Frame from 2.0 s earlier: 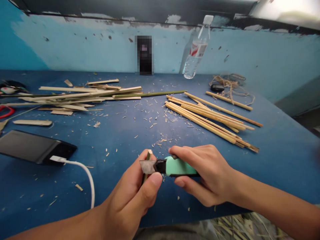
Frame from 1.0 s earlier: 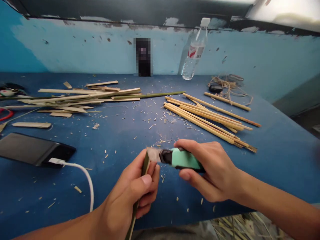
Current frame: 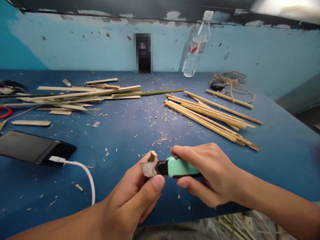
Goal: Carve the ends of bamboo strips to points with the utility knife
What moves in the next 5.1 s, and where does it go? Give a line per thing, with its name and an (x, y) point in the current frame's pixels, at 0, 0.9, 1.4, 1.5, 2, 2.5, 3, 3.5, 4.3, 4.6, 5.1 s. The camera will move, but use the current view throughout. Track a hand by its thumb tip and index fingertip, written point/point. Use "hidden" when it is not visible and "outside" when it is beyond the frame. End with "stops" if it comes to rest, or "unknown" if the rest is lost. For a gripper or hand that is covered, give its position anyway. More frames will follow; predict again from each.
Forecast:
mint green utility knife: (181, 167) (183, 165) (179, 167) (180, 167) (178, 168) (185, 138) (177, 167) (177, 167) (185, 151) (184, 155) (182, 165)
flat bamboo strip: (146, 179) (141, 180) (143, 179) (143, 179) (145, 179) (137, 167) (142, 183) (144, 179) (137, 193) (140, 194) (146, 184)
left hand: (161, 173)/(161, 184) (166, 175)/(155, 181) unknown
right hand: (177, 185)/(173, 161) (177, 181)/(173, 158) (174, 183)/(171, 161) (173, 182)/(170, 160) (174, 185)/(173, 165) (176, 149)/(178, 138) (172, 185)/(170, 159) (171, 187)/(170, 161) (177, 163)/(175, 144) (177, 168)/(175, 146) (177, 183)/(173, 158)

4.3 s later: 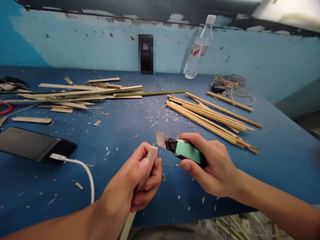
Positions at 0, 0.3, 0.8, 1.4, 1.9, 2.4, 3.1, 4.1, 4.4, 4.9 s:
mint green utility knife: (187, 151) (186, 155) (184, 165) (183, 169) (176, 164) (180, 169) (177, 166) (183, 167) (183, 166) (201, 116)
flat bamboo strip: (139, 191) (142, 193) (147, 183) (150, 178) (146, 165) (146, 181) (148, 167) (150, 177) (149, 175) (151, 171)
left hand: (153, 154)/(153, 172) (153, 154)/(165, 169) (162, 170)/(163, 185) (166, 169)/(153, 197) (158, 158)/(149, 186) (162, 176)/(155, 187) (162, 160)/(155, 185) (162, 171)/(160, 185) (165, 166)/(162, 182) (163, 161)/(154, 183)
right hand: (178, 163)/(177, 144) (178, 168)/(176, 147) (178, 182)/(175, 158) (177, 188)/(175, 163) (168, 175)/(172, 159) (174, 188)/(173, 165) (170, 178)/(176, 163) (177, 185)/(175, 163) (176, 183)/(174, 164) (194, 125)/(195, 132)

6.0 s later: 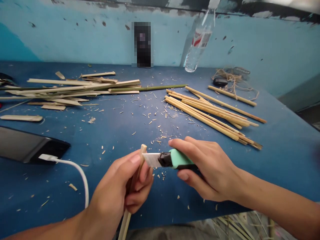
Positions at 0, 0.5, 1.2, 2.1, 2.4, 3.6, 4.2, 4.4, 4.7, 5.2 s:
mint green utility knife: (182, 159) (177, 166) (188, 153) (182, 171) (182, 173) (182, 170) (210, 97) (229, 119) (197, 180) (175, 200)
flat bamboo strip: (131, 190) (138, 182) (134, 194) (146, 190) (143, 193) (142, 183) (161, 195) (122, 201) (136, 186) (133, 206)
left hand: (147, 152)/(141, 183) (159, 172)/(158, 184) (148, 158)/(151, 168) (168, 174)/(168, 191) (162, 185)/(161, 196) (167, 178)/(157, 203) (168, 170)/(149, 193) (150, 158)/(137, 178) (156, 192)/(153, 162) (141, 203)/(141, 169)
right hand: (177, 175)/(170, 147) (173, 182)/(165, 154) (181, 166)/(176, 142) (180, 190)/(170, 157) (180, 192)/(170, 159) (178, 189)/(168, 157) (197, 113)/(201, 103) (216, 127)/(216, 107) (187, 202)/(179, 160) (162, 224)/(160, 177)

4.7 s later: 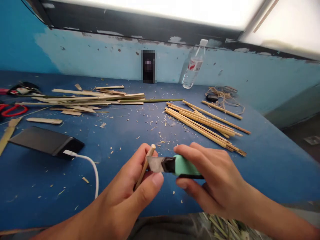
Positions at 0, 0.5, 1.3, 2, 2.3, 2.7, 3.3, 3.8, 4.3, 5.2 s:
mint green utility knife: (186, 167) (170, 183) (169, 184) (168, 187) (177, 186) (165, 185) (165, 184) (162, 180) (180, 171) (163, 184)
flat bamboo strip: (142, 173) (138, 193) (144, 179) (134, 191) (134, 188) (138, 195) (141, 187) (140, 178) (137, 184) (139, 184)
left hand: (157, 175)/(155, 159) (145, 188)/(144, 167) (151, 184)/(150, 194) (149, 178)/(139, 206) (152, 181)/(144, 193) (145, 196)/(136, 174) (154, 181)/(156, 190) (154, 168)/(153, 174) (148, 179)/(145, 186) (151, 177)/(151, 199)
right hand: (178, 181)/(174, 154) (161, 199)/(160, 167) (162, 200)/(161, 169) (158, 191)/(164, 166) (168, 198)/(166, 169) (156, 200)/(156, 170) (156, 193)/(159, 168) (151, 186)/(158, 164) (172, 176)/(170, 158) (155, 189)/(159, 168)

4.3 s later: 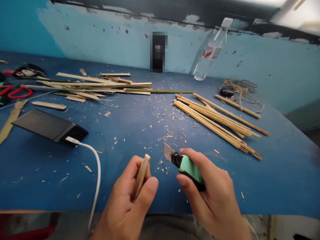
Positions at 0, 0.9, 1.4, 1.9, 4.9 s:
mint green utility knife: (190, 171) (170, 182) (181, 183) (173, 182) (175, 179)
flat bamboo strip: (141, 179) (143, 179) (144, 182) (144, 184) (145, 186)
left hand: (153, 175)/(149, 181) (157, 173)/(155, 195) unknown
right hand: (180, 175)/(179, 155) (161, 187)/(166, 164) (176, 192)/(172, 166) (168, 192)/(168, 169) (168, 191)/(167, 163)

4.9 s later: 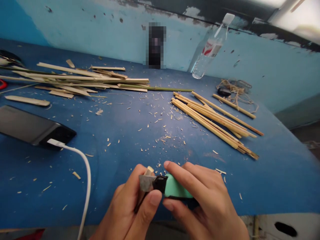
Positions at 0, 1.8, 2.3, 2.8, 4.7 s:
mint green utility knife: (177, 187) (175, 193) (175, 193) (175, 192) (188, 175)
flat bamboo strip: (142, 195) (143, 188) (143, 190) (142, 193) (146, 179)
left hand: (157, 182)/(157, 191) (164, 181)/(160, 203) unknown
right hand: (169, 202)/(167, 169) (165, 197)/(169, 168) (171, 207)/(168, 171) (169, 202)/(167, 169) unknown

